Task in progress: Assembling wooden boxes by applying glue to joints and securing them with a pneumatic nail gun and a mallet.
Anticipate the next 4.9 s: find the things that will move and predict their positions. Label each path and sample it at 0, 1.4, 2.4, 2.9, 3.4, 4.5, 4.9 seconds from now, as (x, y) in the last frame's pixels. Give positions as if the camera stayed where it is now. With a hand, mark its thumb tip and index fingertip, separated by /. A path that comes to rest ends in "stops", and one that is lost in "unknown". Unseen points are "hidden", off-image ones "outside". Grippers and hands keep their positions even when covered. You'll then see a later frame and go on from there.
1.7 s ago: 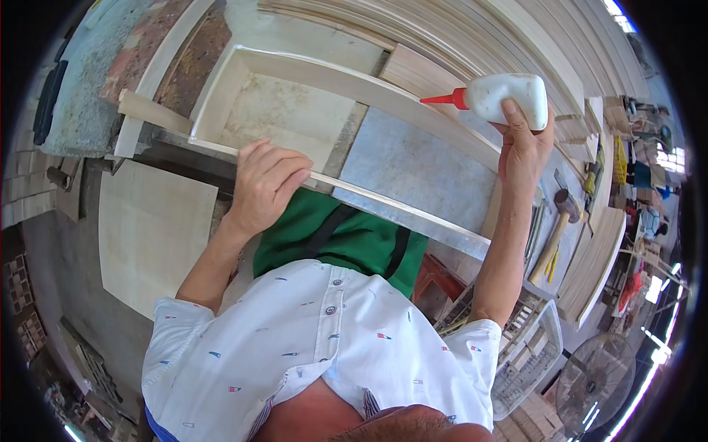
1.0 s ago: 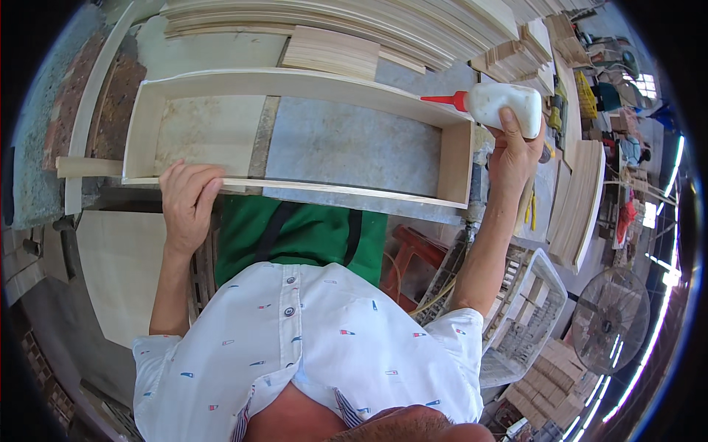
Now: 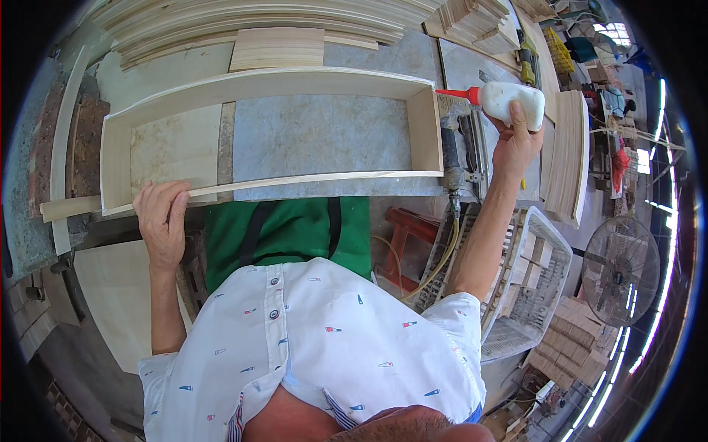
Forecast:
white glue bottle with red nozzle: (509, 105) (523, 189) (85, 188) (140, 169) (290, 154) (509, 196) (548, 207)
left hand: (182, 193)/(183, 186) (172, 199)/(165, 190) (143, 217)/(108, 210) (144, 217)/(110, 209) (141, 216)/(109, 210) (132, 216)/(102, 213) (127, 217)/(100, 214)
right hand: (515, 103)/(526, 97) (537, 199)/(533, 177) (101, 172)/(112, 112) (161, 158)/(183, 89) (308, 156)/(340, 99) (511, 201)/(530, 186) (561, 216)/(560, 196)

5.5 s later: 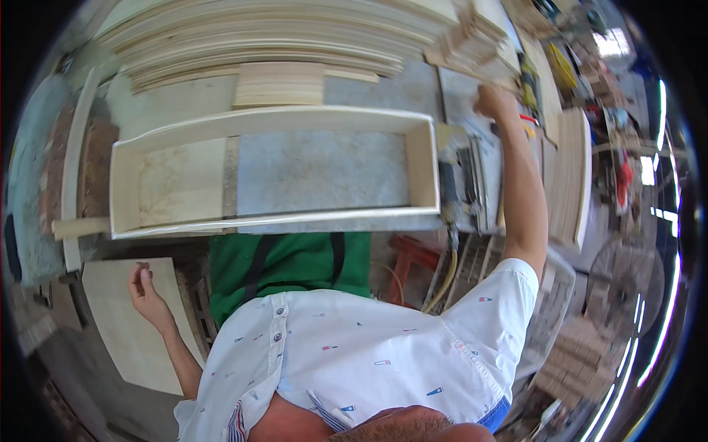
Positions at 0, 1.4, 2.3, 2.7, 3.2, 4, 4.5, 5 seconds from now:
white glue bottle with red nozzle: (515, 115) (471, 91) stops
thin plywood panel: hidden hidden hidden hidden hidden (298, 129) (301, 163) (300, 163)
left hand: (142, 273)/(136, 265) (330, 250)/(329, 180) unknown
right hand: (482, 104)/(483, 96) (342, 189)/(339, 182) (561, 127)/(554, 109) outside outside (485, 168)/(480, 160) (439, 190)/(436, 186) (438, 193)/(437, 185)

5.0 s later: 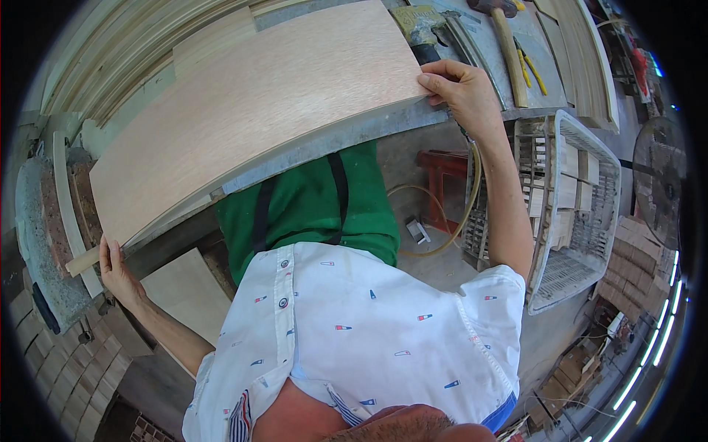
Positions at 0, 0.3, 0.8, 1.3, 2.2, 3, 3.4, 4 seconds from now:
thin plywood panel: (254, 102) (255, 101) (265, 95) (264, 107) (235, 112) (241, 113) (240, 111) (194, 134)
pneumatic nail gun: (431, 39) (431, 39) (431, 39) (431, 39) (501, 58) (507, 108) (503, 107) (508, 99)
left hand: (110, 243)/(104, 234) (112, 242)/(105, 234) (130, 214)/(111, 201) (390, 105)/(404, 90) (396, 103)/(404, 92) (398, 101)/(405, 91) (398, 100)/(406, 93) (309, 133)/(308, 116)
right hand: (422, 77)/(421, 71) (421, 76)/(420, 70) (419, 78)/(420, 73) (417, 70)/(422, 72) (492, 65)/(500, 68) (505, 132)/(512, 131) (500, 132)/(509, 136) (511, 105)/(514, 98)

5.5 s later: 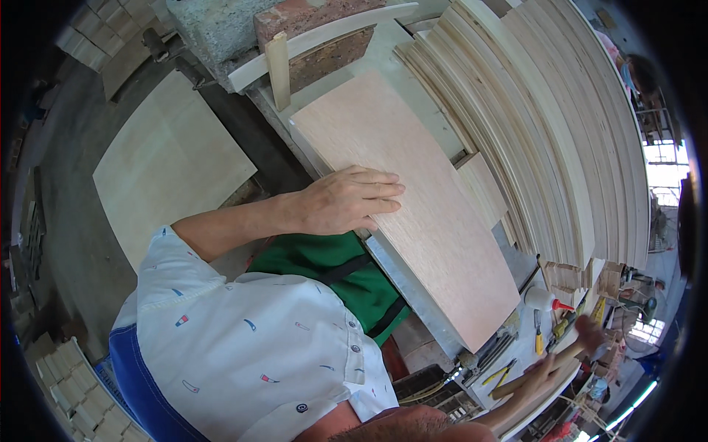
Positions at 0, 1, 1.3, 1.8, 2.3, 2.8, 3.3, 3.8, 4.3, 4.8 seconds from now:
thin plywood panel: (420, 193) (394, 169) (397, 170) (435, 232) (422, 201) (414, 192) (410, 191) (412, 193) stops
mallet with wooden handle: (573, 348) (409, 61) (397, 71) (565, 306) (528, 346) (519, 340) stops
left hand: (371, 229)/(398, 206) (377, 227)/(398, 206) (375, 231)/(400, 208) (361, 216)/(390, 202) (365, 218)/(389, 198) (297, 110)/(302, 95) (300, 113)/(303, 103) stops
right hand: (550, 352)/(547, 354) (433, 107)/(450, 82) (419, 123)/(430, 94) (522, 327)/(538, 318) (510, 360)/(516, 358) (501, 332)/(503, 326) stops

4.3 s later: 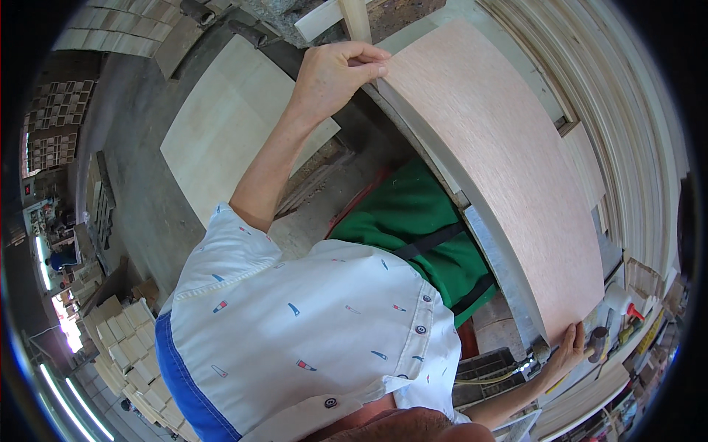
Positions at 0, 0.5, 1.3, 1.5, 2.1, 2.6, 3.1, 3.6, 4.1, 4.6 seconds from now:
thin plywood panel: (514, 160) (514, 161) (514, 183) (514, 165) (491, 129) (495, 128) (494, 134) (493, 113) (490, 107) (483, 105)
pneumatic nail gun: (540, 351) (540, 351) (560, 340) (582, 338) (577, 152) (453, 71) (449, 72) (532, 175) (528, 192) (528, 202)
left hand: (381, 69)/(382, 57) (386, 65)/(385, 58) (367, 52)/(372, 44) (383, 64)/(392, 60) (394, 65)/(404, 60) (400, 66)/(410, 63) (400, 68)/(409, 63) (392, 65)/(405, 62) (388, 63)/(401, 61) (384, 58)/(396, 54)
right hand: (575, 325)/(580, 320) (575, 325)/(581, 321) (558, 335)/(571, 336) (575, 333)/(584, 336) (575, 184)/(584, 178) (440, 97)/(464, 96) (442, 93)/(463, 95) (521, 211)/(532, 207) (511, 230)/(526, 226) (511, 243)/(530, 233)

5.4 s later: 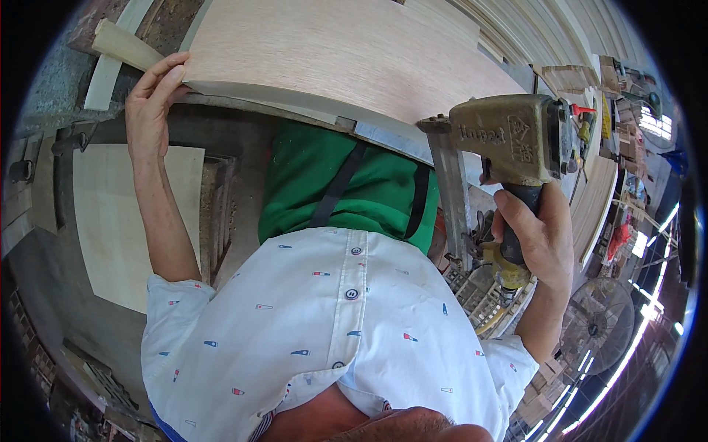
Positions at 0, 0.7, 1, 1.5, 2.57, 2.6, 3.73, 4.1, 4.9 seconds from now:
rectangular wooden box frame: (343, 110) (343, 110) (343, 110) (343, 110) (343, 110) (343, 110) (490, 170) (419, 154) (363, 133)
thin plywood panel: (354, 55) (383, 70) (384, 71) (388, 70) (401, 72) (401, 72) (573, 68) (572, 127) (414, 96)
pneumatic nail gun: (503, 160) (545, 211) (541, 207) (540, 204) (532, 172) stops
left hand: (175, 68)/(181, 54) (156, 75)/(163, 60) (155, 75)/(161, 62) (155, 74)/(161, 59) (348, 159)/(341, 126) (355, 160)/(345, 124) (479, 99)/(440, 8) (569, 47)/outside (368, 29)/(370, 8)
right hand: (500, 195)/(506, 187) (540, 231)/(539, 227) (536, 229)/(535, 225) (534, 229)/(534, 229) (550, 143)/(554, 138) (556, 133)/(559, 127) unknown

